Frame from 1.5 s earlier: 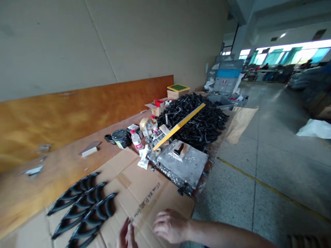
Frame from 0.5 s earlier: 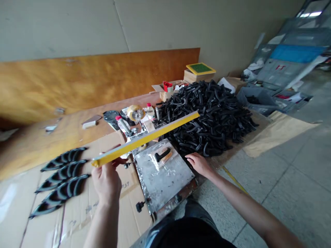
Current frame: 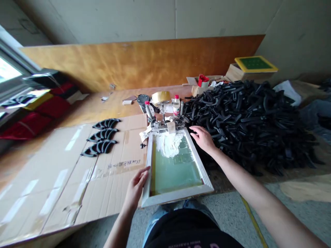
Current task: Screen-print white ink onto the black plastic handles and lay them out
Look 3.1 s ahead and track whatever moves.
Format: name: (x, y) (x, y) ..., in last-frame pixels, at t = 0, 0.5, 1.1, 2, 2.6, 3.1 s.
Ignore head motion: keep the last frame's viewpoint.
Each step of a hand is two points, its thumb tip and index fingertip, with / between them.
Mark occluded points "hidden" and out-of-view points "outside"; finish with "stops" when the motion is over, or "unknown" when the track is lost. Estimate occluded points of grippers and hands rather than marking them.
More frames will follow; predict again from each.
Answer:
screen-printing frame with green mesh: (174, 164) (175, 164) (174, 164) (174, 164) (174, 164) (169, 132)
small wooden squeegee: (171, 127) (172, 131) (170, 139) (171, 151) (171, 144) (170, 119)
left hand: (148, 173)/(150, 169) (149, 174)/(148, 167) (149, 174)/(149, 167) (150, 174)/(150, 168) (149, 173)/(148, 167) (122, 139)/(135, 134)
right hand: (192, 133)/(189, 128) (172, 136)/(171, 133) (172, 142)/(171, 140) (173, 154)/(171, 156) (170, 147)/(167, 145) (192, 128)/(190, 127)

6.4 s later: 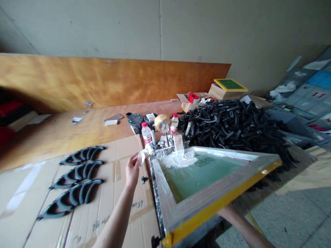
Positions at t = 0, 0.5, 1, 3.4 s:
white wiping cloth: (142, 156) (160, 204) (170, 201) (194, 199)
clear plastic bottle with red cap: (147, 134) (147, 134) (147, 134) (168, 223)
left hand: (142, 157)/(140, 154) (154, 205)/(151, 196) (165, 205)/(163, 199) (168, 234)/(160, 221)

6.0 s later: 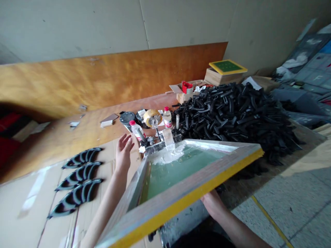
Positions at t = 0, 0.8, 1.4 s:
screen-printing frame with green mesh: (178, 172) (195, 196) (189, 199)
left hand: (131, 139)/(128, 134) outside/(166, 247) outside

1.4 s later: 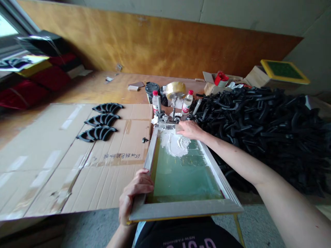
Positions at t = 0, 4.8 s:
left hand: (128, 198)/(154, 193) (129, 185)/(153, 181)

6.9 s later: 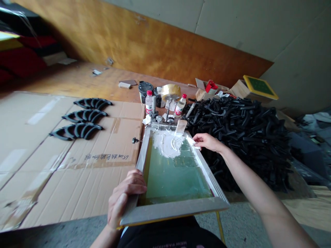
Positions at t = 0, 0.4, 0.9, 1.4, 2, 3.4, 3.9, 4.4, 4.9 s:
screen-printing frame with green mesh: (173, 169) (171, 171) (170, 171) (170, 170) (171, 170) (174, 170) (176, 170) (177, 169) (185, 149)
white wiping cloth: (193, 143) (171, 145) (167, 148) (164, 141) (164, 141) (168, 126) (168, 142) (171, 136) (237, 130)
left hand: (125, 197)/(145, 195) (126, 197)/(145, 195) (124, 198)/(144, 195) (125, 196)/(144, 195) (123, 197)/(144, 196) (122, 195)/(143, 195) (121, 194)/(143, 195) (120, 192)/(143, 193) (106, 147)/(142, 147)
right hand: (193, 146)/(192, 143) (170, 145)/(168, 144) (168, 146)/(167, 147) (169, 143)/(168, 145) (170, 143)/(168, 145) (170, 130)/(170, 130) (171, 143)/(167, 143) (175, 142)/(174, 136) (235, 136)/(240, 132)

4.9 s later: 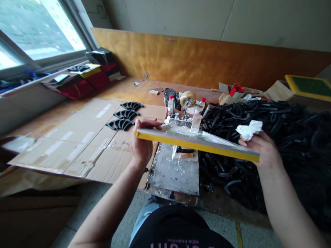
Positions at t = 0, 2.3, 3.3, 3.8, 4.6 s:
white wiping cloth: (249, 130) (155, 116) (143, 130) (150, 147) (154, 147)
clear plastic bottle with red cap: (171, 105) (171, 105) (171, 105) (172, 105) (141, 137)
left hand: (136, 121)/(156, 127) (104, 134)/(111, 138) (143, 124)/(146, 128) (173, 110)/(171, 104) (136, 137)/(142, 132)
right hand: (247, 135)/(253, 131) (153, 119)/(154, 117) (141, 127)/(147, 129) (151, 144)/(156, 147) (155, 145)/(159, 148)

